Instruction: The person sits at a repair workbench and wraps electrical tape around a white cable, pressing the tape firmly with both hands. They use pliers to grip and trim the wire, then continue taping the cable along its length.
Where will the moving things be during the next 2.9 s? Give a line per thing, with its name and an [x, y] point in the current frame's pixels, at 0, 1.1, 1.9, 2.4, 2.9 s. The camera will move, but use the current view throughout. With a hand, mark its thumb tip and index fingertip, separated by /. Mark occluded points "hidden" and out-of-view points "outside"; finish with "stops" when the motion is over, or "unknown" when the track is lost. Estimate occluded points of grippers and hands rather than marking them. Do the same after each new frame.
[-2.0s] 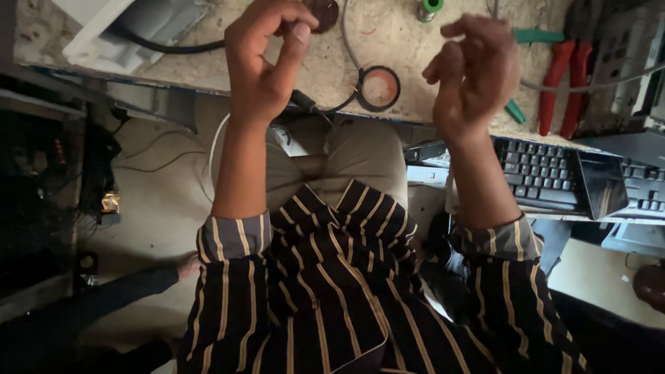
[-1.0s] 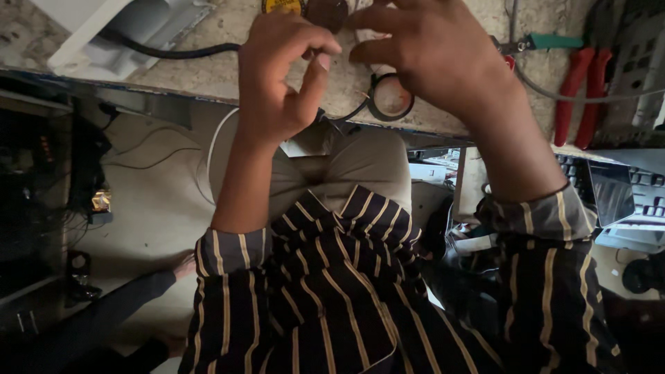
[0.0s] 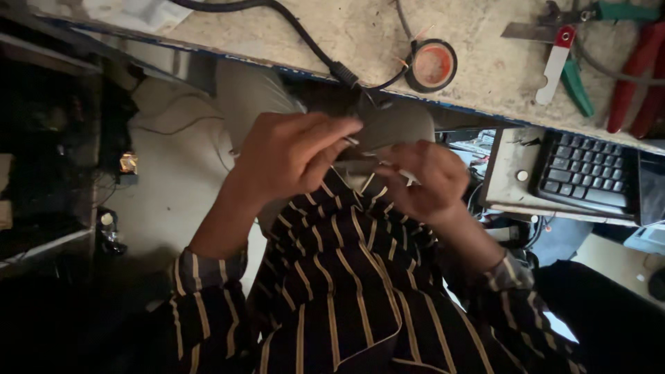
white cable: [348, 142] [384, 95] [384, 113] [389, 121] [388, 153]
left hand: [338, 138]/[349, 122] [407, 89]/[412, 52] [413, 99]/[413, 55] [416, 106]/[415, 64] [401, 118]/[400, 82]
right hand: [380, 159]/[390, 149] [458, 85]/[473, 82] [459, 110]/[471, 87] [440, 101]/[452, 93] [439, 98]/[446, 94]

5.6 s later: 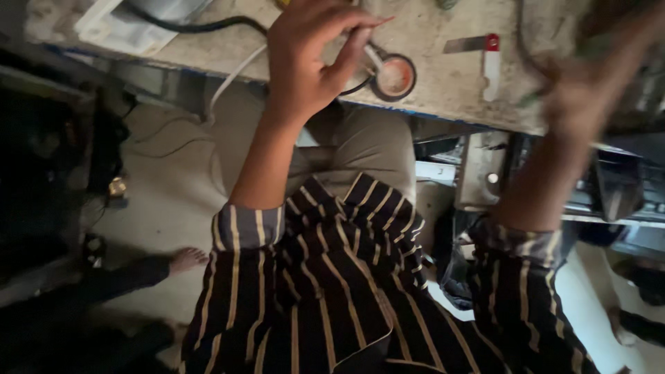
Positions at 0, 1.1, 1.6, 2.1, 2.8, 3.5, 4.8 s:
white cable: [241, 69] [245, 65] [250, 64] stops
left hand: [365, 26]/[369, 18] [366, 49]/[363, 42] stops

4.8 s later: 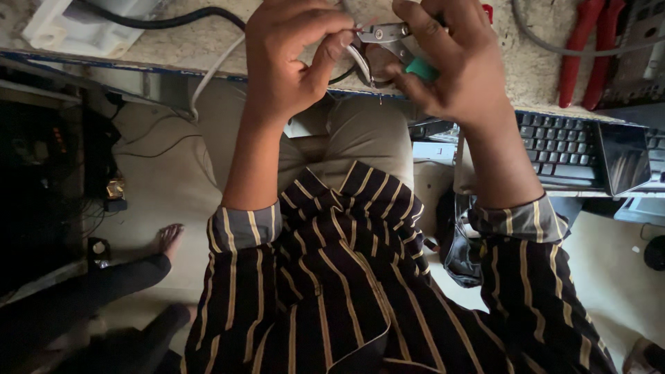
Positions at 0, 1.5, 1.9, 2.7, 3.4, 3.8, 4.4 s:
green-handled wire cutters: [400, 44] [393, 41] [392, 41] [393, 40] [393, 40] [393, 39] [470, 27]
right hand: [398, 70]/[408, 6] [389, 71]/[407, 7] [388, 74]/[408, 7] [393, 77]/[407, 6] [387, 80]/[408, 7] [382, 76]/outside [452, 33]/outside

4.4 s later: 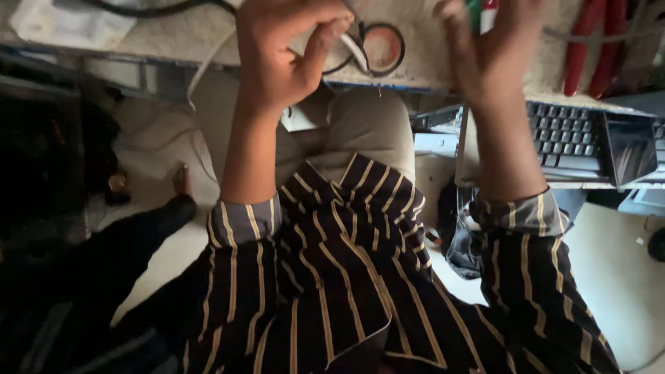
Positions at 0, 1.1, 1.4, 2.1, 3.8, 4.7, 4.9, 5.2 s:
green-handled wire cutters: [473, 12] [388, 42] [387, 43] [389, 39] [504, 18] [495, 29] stops
left hand: [344, 17]/[345, 17] [336, 18]/[342, 18] [339, 24]/[343, 18] [344, 24]/[340, 19] [342, 30]/[343, 30] [345, 39]/[342, 36] stops
right hand: [454, 20]/outside [373, 83]/[395, 2] [369, 83]/[395, 3] [377, 75]/[396, 10] [484, 10]/outside [384, 38]/[372, 22] [388, 36]/[374, 22] [391, 31]/[378, 26]

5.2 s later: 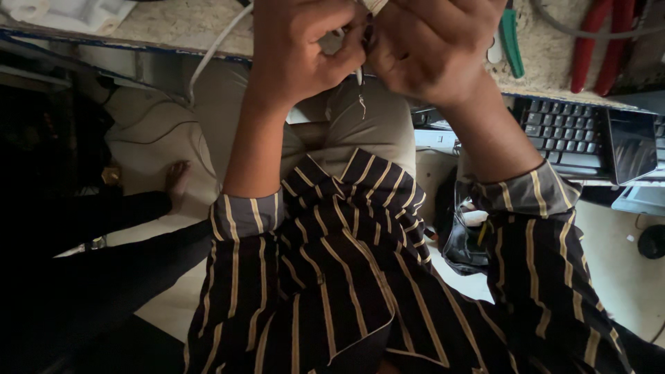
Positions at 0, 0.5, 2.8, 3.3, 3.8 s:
left hand: [353, 28]/[353, 26] [353, 30]/[349, 32] [350, 5]/[348, 8] [351, 2]/[349, 6] [352, 9]/[351, 7]

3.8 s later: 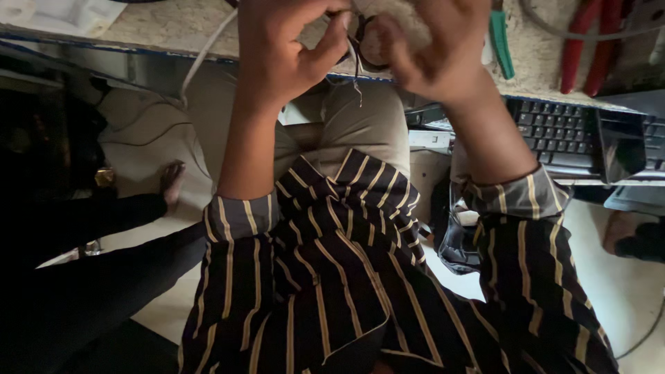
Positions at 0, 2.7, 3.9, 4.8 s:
green-handled wire cutters: [499, 27] [499, 27] [399, 11] [380, 19]
left hand: [341, 13]/[341, 10] [340, 5]/[336, 3] [332, 4]/[326, 1] [332, 10]/[325, 2]

